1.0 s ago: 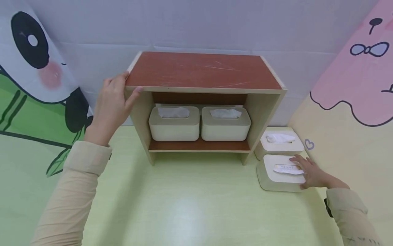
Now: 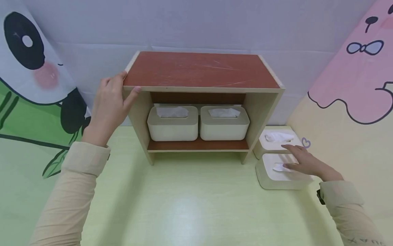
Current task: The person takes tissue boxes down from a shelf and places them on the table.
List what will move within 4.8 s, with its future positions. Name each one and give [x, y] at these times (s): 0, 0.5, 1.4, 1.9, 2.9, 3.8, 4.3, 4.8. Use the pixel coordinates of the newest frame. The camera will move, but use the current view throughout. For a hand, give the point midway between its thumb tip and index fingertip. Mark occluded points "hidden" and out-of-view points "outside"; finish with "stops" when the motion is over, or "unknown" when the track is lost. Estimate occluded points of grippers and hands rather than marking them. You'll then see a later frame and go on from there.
right hand: [276, 156] [257, 153] [228, 146] [221, 131] [217, 120] stops

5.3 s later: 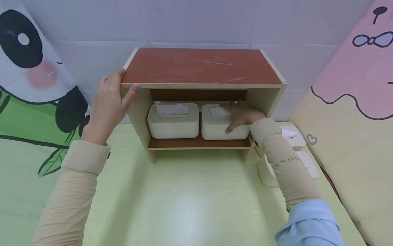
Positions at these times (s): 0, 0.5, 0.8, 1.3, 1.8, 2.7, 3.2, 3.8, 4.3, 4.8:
cream tissue box: [226, 122] [226, 125] [227, 128] [228, 137] [229, 148] [230, 168] [230, 172] stops
right hand: [217, 118] [218, 121] [218, 125] [221, 134] [223, 147] [223, 166] [222, 170] stops

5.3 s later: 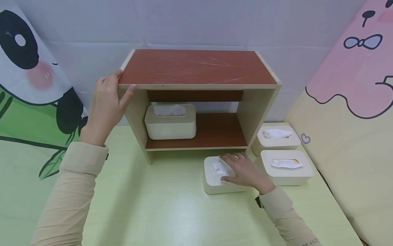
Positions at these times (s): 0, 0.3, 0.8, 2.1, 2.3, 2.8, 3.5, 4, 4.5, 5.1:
right hand: [215, 167] [212, 160] [202, 143] [176, 112] [173, 112] [171, 114] [171, 116] [170, 118] [169, 119] [169, 122]

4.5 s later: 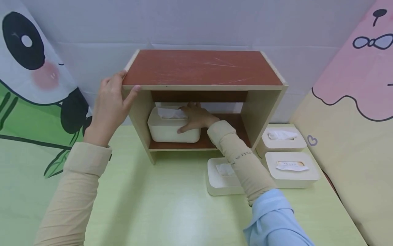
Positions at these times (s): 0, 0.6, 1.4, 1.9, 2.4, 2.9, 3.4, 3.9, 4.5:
cream tissue box: [174, 124] [175, 127] [177, 130] [176, 135] [178, 148] [176, 164] [171, 172] [171, 176] [172, 177]
right hand: [173, 120] [173, 122] [176, 126] [175, 133] [178, 146] [178, 162] [171, 170] [170, 174] [170, 175]

